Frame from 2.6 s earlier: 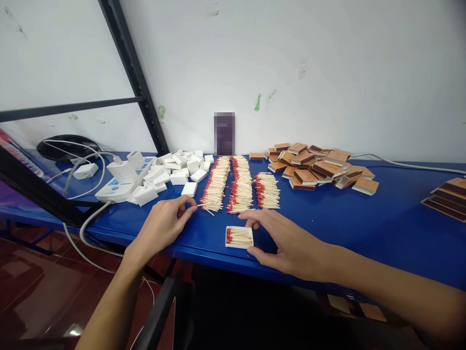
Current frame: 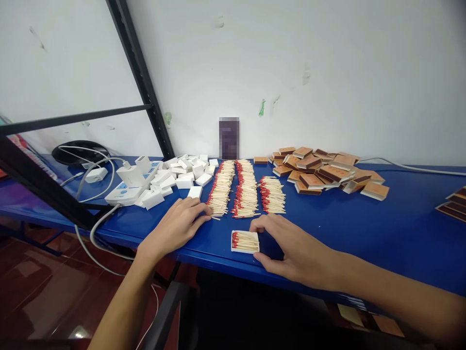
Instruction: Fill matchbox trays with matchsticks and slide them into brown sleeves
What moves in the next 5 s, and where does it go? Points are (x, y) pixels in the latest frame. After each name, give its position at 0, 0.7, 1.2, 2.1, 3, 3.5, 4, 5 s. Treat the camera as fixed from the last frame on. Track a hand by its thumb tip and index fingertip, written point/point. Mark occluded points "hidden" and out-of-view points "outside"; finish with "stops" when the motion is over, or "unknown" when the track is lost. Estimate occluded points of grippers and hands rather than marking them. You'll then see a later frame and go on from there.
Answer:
red-tipped matchstick: (213, 218) (218, 224) (240, 237) hidden hidden hidden hidden hidden
left hand: (210, 215)/(209, 218) (223, 228)/(225, 223) (227, 231)/(225, 234) (213, 206)/(215, 207) (244, 233)/(244, 236) (247, 236)/(246, 239) (219, 213)/(223, 212) (209, 215)/(207, 220)
right hand: (259, 251)/(250, 237) (259, 252)/(251, 236) (258, 253)/(249, 249) (259, 253)/(247, 235) (259, 252)/(243, 222) (259, 252)/(242, 222) (258, 252)/(244, 230) (256, 254)/(240, 244)

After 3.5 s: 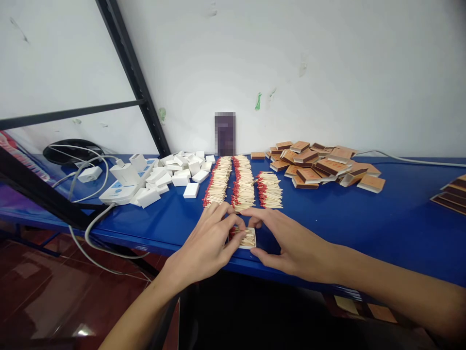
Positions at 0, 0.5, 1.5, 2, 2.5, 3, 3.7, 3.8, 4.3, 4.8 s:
red-tipped matchstick: hidden hidden hidden hidden (213, 218) (216, 227) (226, 230) (235, 232) hidden hidden
left hand: (244, 232)/(243, 235) (216, 210)/(220, 209) (206, 212)/(204, 217) (221, 223)/(222, 223) (207, 211)/(205, 216) (221, 224)/(225, 222) (219, 223)/(221, 230) (225, 227)/(228, 233) (232, 227)/(237, 228) (204, 218)/(209, 216)
right hand: (257, 247)/(239, 218) (256, 248)/(241, 226) (254, 250)/(237, 240) (253, 250)/(237, 214) (253, 251)/(236, 220) (254, 250)/(237, 218) (252, 250)/(240, 235) (253, 250)/(238, 232) (254, 249)/(236, 211) (253, 249)/(234, 228)

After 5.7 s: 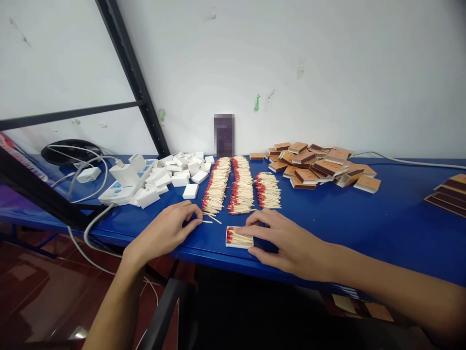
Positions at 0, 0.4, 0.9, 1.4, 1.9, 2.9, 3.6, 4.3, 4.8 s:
red-tipped matchstick: (207, 222) (242, 236) hidden hidden hidden hidden hidden hidden hidden
red-tipped matchstick: (216, 220) (216, 220) (216, 220) (216, 220) (216, 220) (216, 220) (215, 220) (214, 234) hidden
left hand: (202, 219)/(202, 223) (233, 235)/(232, 239) (211, 214)/(212, 211) (212, 215)/(215, 213) (213, 215)/(214, 221) (209, 218)/(207, 221) (211, 214)/(209, 221) (207, 231)/(205, 234) (217, 222)/(217, 219)
right hand: (253, 249)/(239, 241) (252, 250)/(241, 240) (255, 249)/(231, 236) (255, 250)/(245, 238) (254, 248)/(237, 237) (254, 248)/(228, 244) (251, 248)/(230, 226) (253, 249)/(259, 243) (252, 248)/(270, 244)

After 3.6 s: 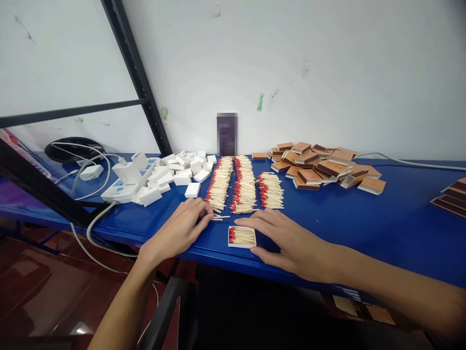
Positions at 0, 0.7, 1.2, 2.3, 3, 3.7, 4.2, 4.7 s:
red-tipped matchstick: (218, 219) (216, 232) hidden hidden hidden hidden hidden hidden
left hand: (213, 213)/(211, 220) (210, 230)/(207, 233) (219, 221)/(220, 218) (214, 212)/(216, 215) (208, 210)/(208, 209) (219, 211)/(219, 216) (205, 206)/(226, 205) (223, 219)/(233, 217)
right hand: (253, 247)/(232, 225) (255, 249)/(261, 243) (255, 247)/(273, 244) (255, 248)/(245, 231) (256, 248)/(241, 232) (255, 249)/(242, 235) (255, 245)/(260, 247) (255, 245)/(242, 239)

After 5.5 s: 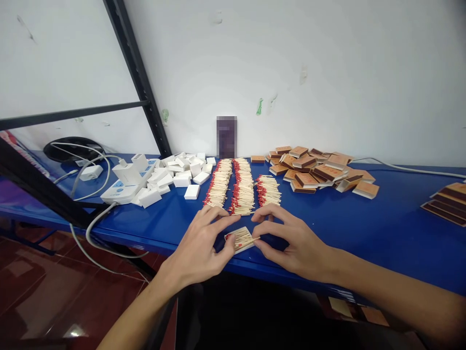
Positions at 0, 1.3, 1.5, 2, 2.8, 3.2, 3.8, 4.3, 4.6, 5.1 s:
brown matchbox sleeve: hidden hidden hidden (317, 183) (292, 211) (265, 237) (265, 242) (245, 245) (343, 205) outside
left hand: (234, 236)/(244, 218) (235, 244)/(238, 226) (236, 244)/(238, 227) (234, 243)/(238, 224) (235, 248)/(235, 227) (236, 249)/(235, 234) (237, 254)/(236, 236) (237, 262)/(242, 226) (233, 247)/(237, 229) (236, 244)/(237, 232)
right hand: (259, 238)/(255, 242) (303, 177)/(310, 178) (306, 181)/(311, 185) (307, 183)/(308, 185) (300, 215)/(290, 202) (271, 247)/(262, 226) (269, 252)/(263, 234) (250, 260)/(240, 243) (356, 220)/(341, 206) outside

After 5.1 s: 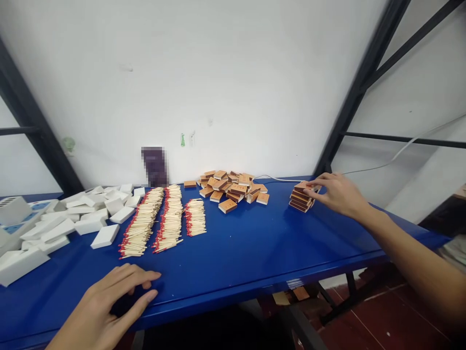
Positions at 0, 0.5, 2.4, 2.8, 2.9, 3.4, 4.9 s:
empty white matchbox tray: (106, 236) (104, 238) (146, 276) (146, 276) (146, 276) (163, 275) (166, 282)
red-tipped matchstick: hidden hidden (179, 249) (179, 247) (180, 245) (161, 270) (161, 270)
left hand: (155, 294)/(159, 277) (98, 257)/(101, 241) unknown
right hand: (305, 190)/(306, 188) (266, 202)/(260, 198) (184, 246)/(186, 249) (188, 245)/(189, 248) (189, 244)/(191, 248) (174, 254)/(175, 260) (178, 256)/(181, 261)

